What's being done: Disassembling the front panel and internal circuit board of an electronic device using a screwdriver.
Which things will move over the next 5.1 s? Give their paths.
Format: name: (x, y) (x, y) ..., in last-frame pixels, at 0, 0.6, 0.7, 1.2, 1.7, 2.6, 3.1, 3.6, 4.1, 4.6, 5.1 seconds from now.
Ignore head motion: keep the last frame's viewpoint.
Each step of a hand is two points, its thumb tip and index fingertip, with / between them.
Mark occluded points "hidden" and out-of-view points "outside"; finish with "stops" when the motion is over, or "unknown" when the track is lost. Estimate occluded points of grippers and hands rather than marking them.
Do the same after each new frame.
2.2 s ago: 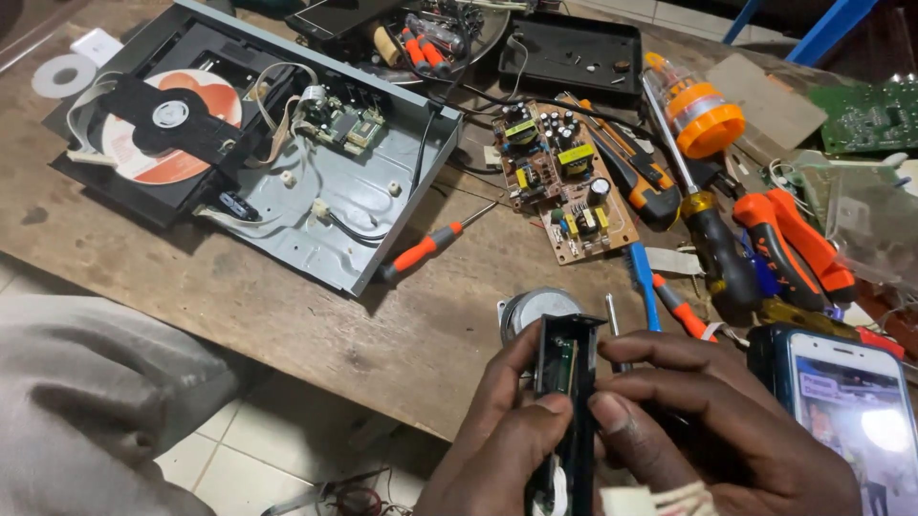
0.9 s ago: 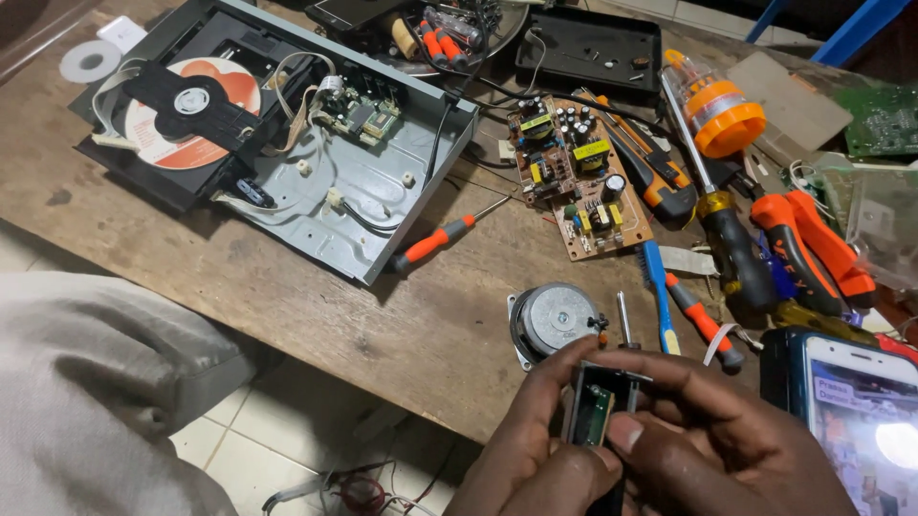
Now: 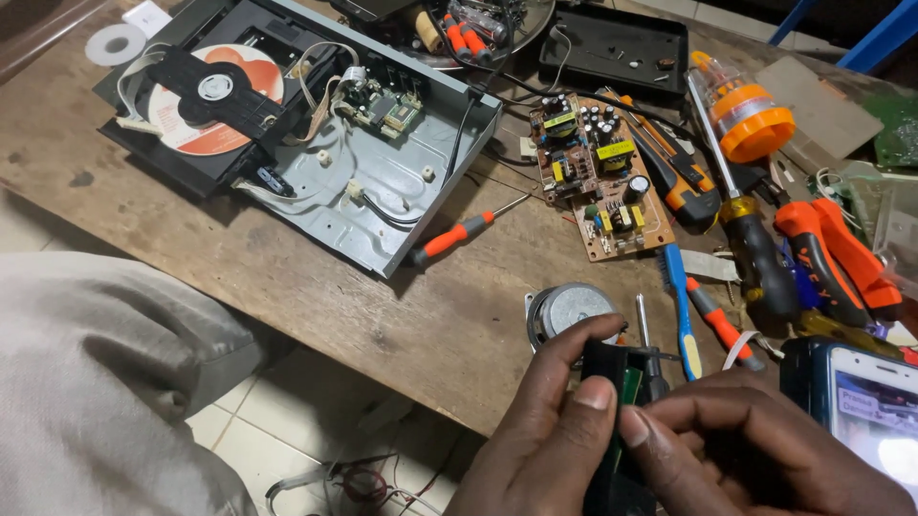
black plastic front panel with green circuit boards and ribbon cable: (614, 433) (621, 437) (622, 437) (628, 446) (627, 455) (596, 468) (608, 473) (606, 477) (578, 468) (489, 383) (499, 389)
black-handled screwdriver: (651, 365) (651, 365) (651, 365) (651, 365) (651, 365) (651, 365) (651, 365) (651, 365) (651, 365) (651, 365) (760, 403)
left hand: (652, 366)/(643, 286) (665, 356)/(671, 281) (648, 387)/(658, 316) (613, 393)/(637, 321) (607, 366)/(627, 312) (592, 400)/(615, 369) (579, 384)/(609, 363) (572, 374)/(603, 364) (563, 342)/(600, 348) (470, 251)/(518, 277) (477, 253)/(545, 287)
right hand: (616, 467)/(604, 398) (616, 481)/(600, 401) (611, 480)/(591, 400) (585, 481)/(561, 384) (566, 492)/(535, 382) (633, 452)/(590, 375) (611, 419)/(576, 374) (620, 405)/(597, 364) (643, 422)/(635, 385) (673, 388)/(675, 363) (737, 393)/(729, 345)

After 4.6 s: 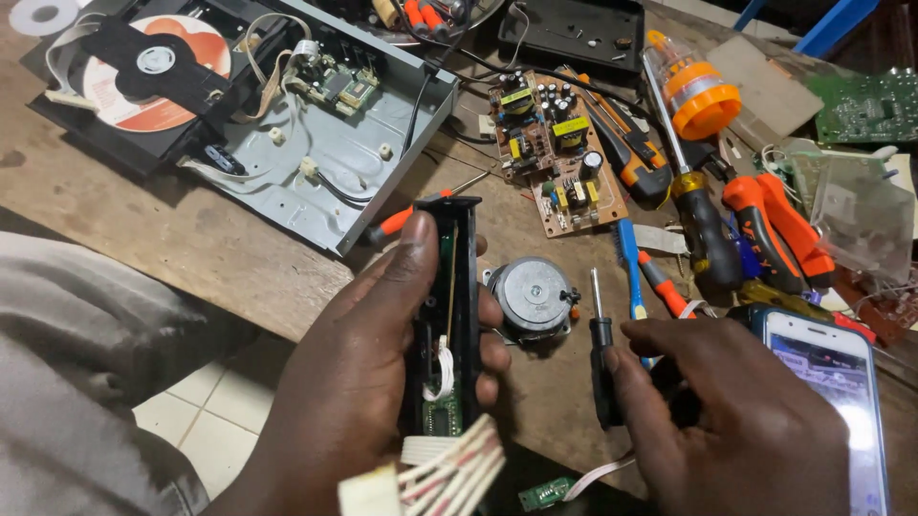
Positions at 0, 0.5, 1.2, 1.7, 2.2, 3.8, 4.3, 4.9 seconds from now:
black plastic front panel with green circuit boards and ribbon cable: (442, 351) (453, 357) (474, 375) (479, 380) (472, 404) (506, 334) (482, 328) (477, 333)
black-handled screwdriver: (604, 355) (692, 356) (646, 403) (623, 428) (575, 459) hidden (495, 464) (496, 472)
left hand: (420, 220)/(472, 247) (427, 222)/(498, 256) (436, 228)/(508, 278) (467, 240)/(508, 284) (490, 261)/(511, 315) (541, 306)/(515, 349) (517, 297)/(532, 326) (494, 284)/(510, 325)
right hand: (622, 352)/(625, 328) (680, 353)/(674, 309) unknown

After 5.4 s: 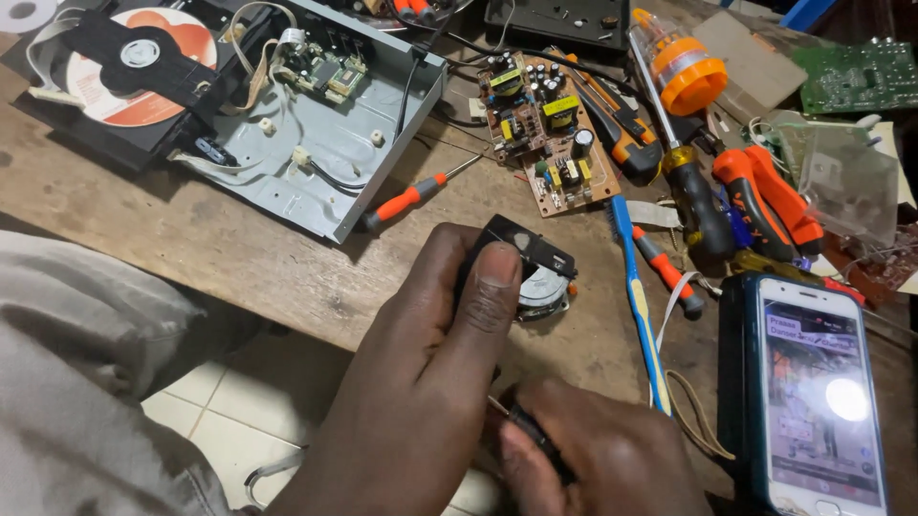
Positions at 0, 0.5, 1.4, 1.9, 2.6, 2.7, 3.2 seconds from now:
black plastic front panel with green circuit boards and ribbon cable: (488, 301) (494, 301) (476, 353) (486, 372) (491, 369) (487, 374) (492, 379)
black-handled screwdriver: (534, 433) (534, 427) (604, 424) (561, 425) (635, 392) (631, 396) (629, 410)
left hand: (509, 255)/(525, 301) (525, 252)/(538, 289) (455, 207)/(504, 269) (478, 225)/(513, 289) (440, 225)/(508, 282) (437, 230)/(505, 284) (452, 238)/(515, 300)
right hand: (502, 424)/(534, 458) (510, 444)/(511, 402) (560, 414)/(557, 360) (551, 416)/(557, 425) (562, 388)/(609, 339) (611, 381)/(633, 330) (576, 427)/(624, 347)

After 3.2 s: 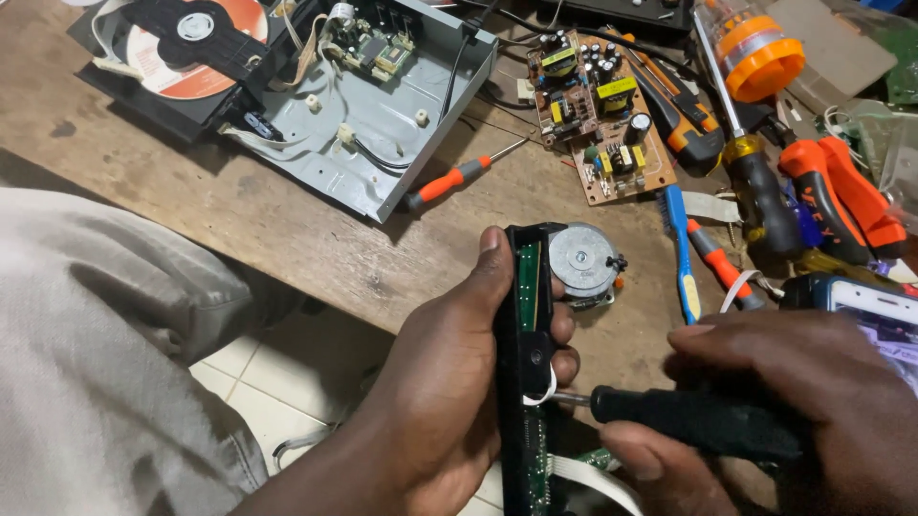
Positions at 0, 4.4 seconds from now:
black-handled screwdriver: (674, 417) (764, 359)
left hand: (492, 228)/(556, 294) (567, 257)/(570, 288)
right hand: (615, 431)/(671, 350) (867, 359)/outside

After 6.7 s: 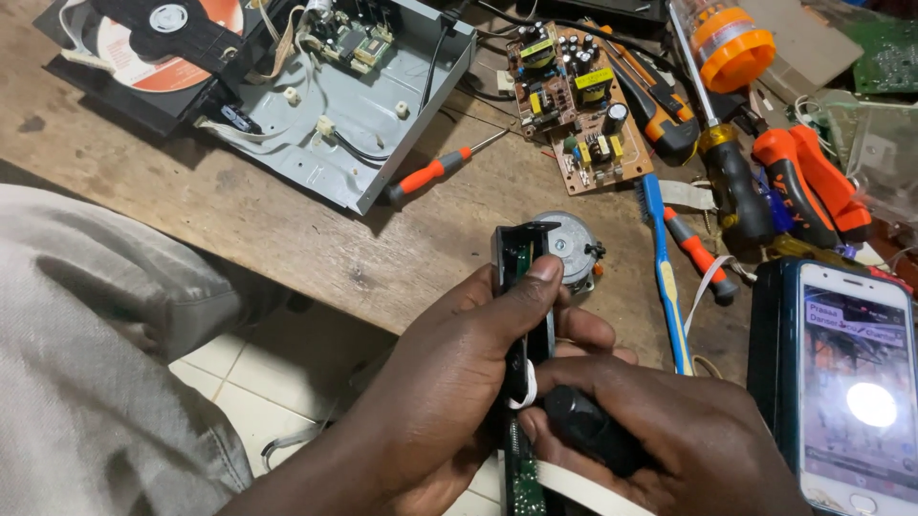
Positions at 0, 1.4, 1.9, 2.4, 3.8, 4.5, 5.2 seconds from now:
black plastic front panel with green circuit boards and ribbon cable: (525, 373) (531, 378) (538, 381) (537, 378) (556, 385) (562, 403) (563, 400)
black-handled screwdriver: (588, 427) (599, 426) (609, 421) (614, 425) (706, 358) (674, 355) (672, 347)
left hand: (550, 262)/(568, 282) (563, 268)/(581, 288) (581, 278)/(594, 296) (575, 269)/(585, 291) (600, 267)/(602, 321) (564, 252)/(639, 339) (556, 256)/(615, 330)
right hand: (537, 431)/(533, 379) (553, 433)/(544, 377) (559, 438)/(553, 384) (559, 434)/(549, 401) (611, 331)/(611, 302) (599, 326)/(605, 282) (596, 333)/(594, 292)

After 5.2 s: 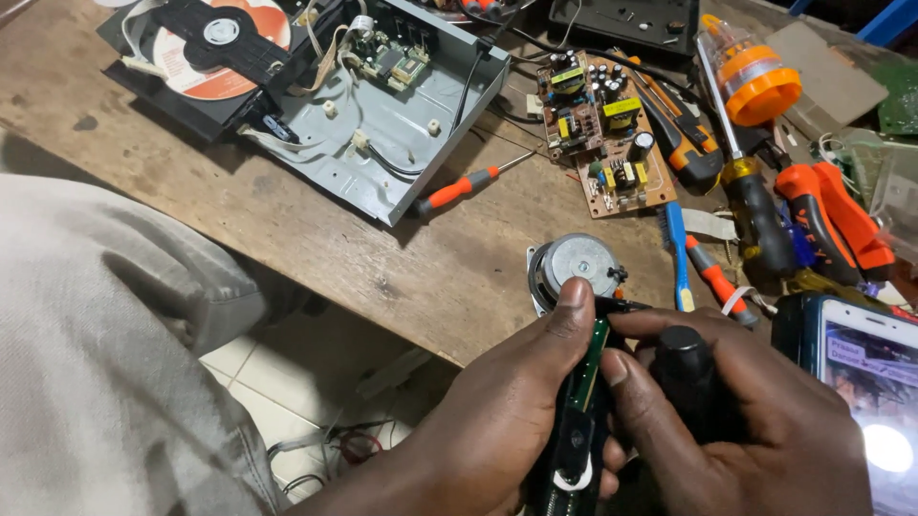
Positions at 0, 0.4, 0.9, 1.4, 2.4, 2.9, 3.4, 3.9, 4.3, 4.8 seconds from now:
black plastic front panel with green circuit boards and ribbon cable: (579, 423) (580, 423) (574, 430) (568, 412) (545, 377) (502, 352) (531, 376) (539, 379) (540, 380) (508, 374)
black-handled screwdriver: (690, 377) (689, 376) (675, 379) (706, 382) (673, 364) (738, 365) (800, 366) (714, 424) (705, 426) (649, 445)
left hand: (577, 280)/(632, 357) (582, 284)/(636, 318) (578, 289)/(631, 324) (549, 262)/(621, 331) (556, 268)/(580, 286) (488, 219)/(538, 294) (538, 244)/(546, 298) (541, 247)/(597, 289) (549, 251)/(578, 298) (537, 247)/(541, 287)
right hand: (615, 358)/(614, 318) (606, 357)/(616, 321) (602, 353)/(606, 334) (625, 357)/(636, 311) (605, 365)/(617, 331) unknown

